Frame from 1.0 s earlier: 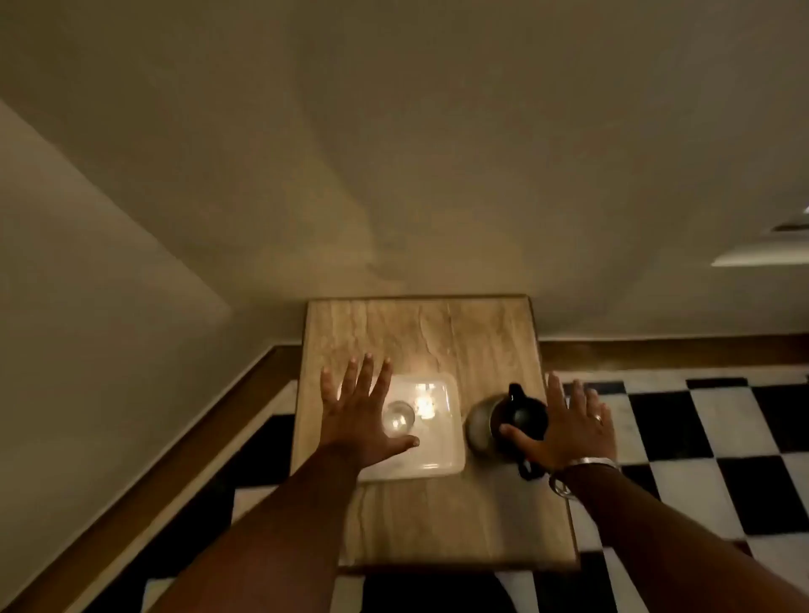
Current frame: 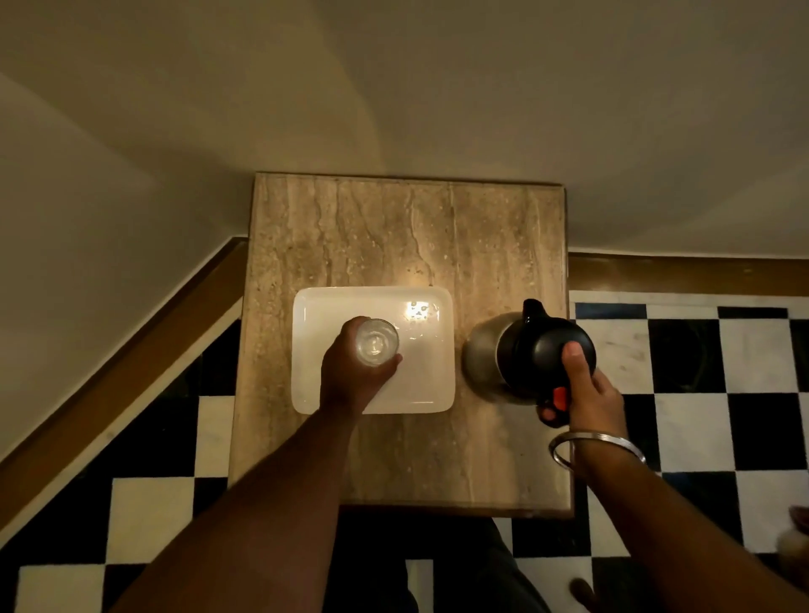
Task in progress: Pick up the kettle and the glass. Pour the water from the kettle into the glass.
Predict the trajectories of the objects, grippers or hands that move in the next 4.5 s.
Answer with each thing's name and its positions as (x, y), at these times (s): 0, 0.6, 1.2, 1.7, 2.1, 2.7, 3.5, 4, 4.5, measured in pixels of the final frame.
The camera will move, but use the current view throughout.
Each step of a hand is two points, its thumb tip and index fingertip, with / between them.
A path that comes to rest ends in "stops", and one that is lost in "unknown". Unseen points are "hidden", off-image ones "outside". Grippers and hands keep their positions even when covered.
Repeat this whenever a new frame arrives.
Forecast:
clear drinking glass: (375, 343) (415, 359) (342, 341) hidden hidden hidden hidden hidden hidden
steel kettle with black lid: (528, 358) (579, 401) hidden hidden hidden hidden hidden hidden hidden
left hand: (405, 357)/(374, 320) (442, 390)/(398, 326) (410, 407)/(333, 254) unknown
right hand: (572, 349)/(552, 358) (585, 360)/(561, 322) unknown

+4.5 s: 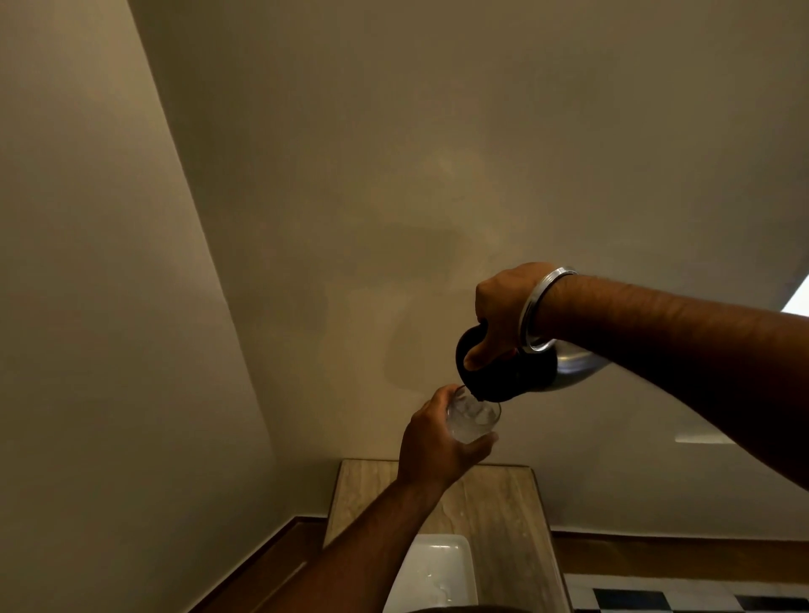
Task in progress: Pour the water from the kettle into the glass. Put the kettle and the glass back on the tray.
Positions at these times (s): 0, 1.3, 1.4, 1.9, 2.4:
clear drinking glass: (471, 416) (440, 511) (431, 527) (414, 568) (416, 586)
steel kettle with black lid: (532, 358) (535, 507) (531, 526) (517, 568) (520, 574)
left hand: (499, 431)/(463, 386) (466, 532)/(433, 493) (455, 548)/(425, 508) (427, 588)/(406, 551) (431, 608)/(409, 567)
right hand: (464, 364)/(505, 334) (559, 457)/(552, 496) (563, 483)/(552, 517) (574, 555)/(551, 563) (582, 580)/(556, 576)

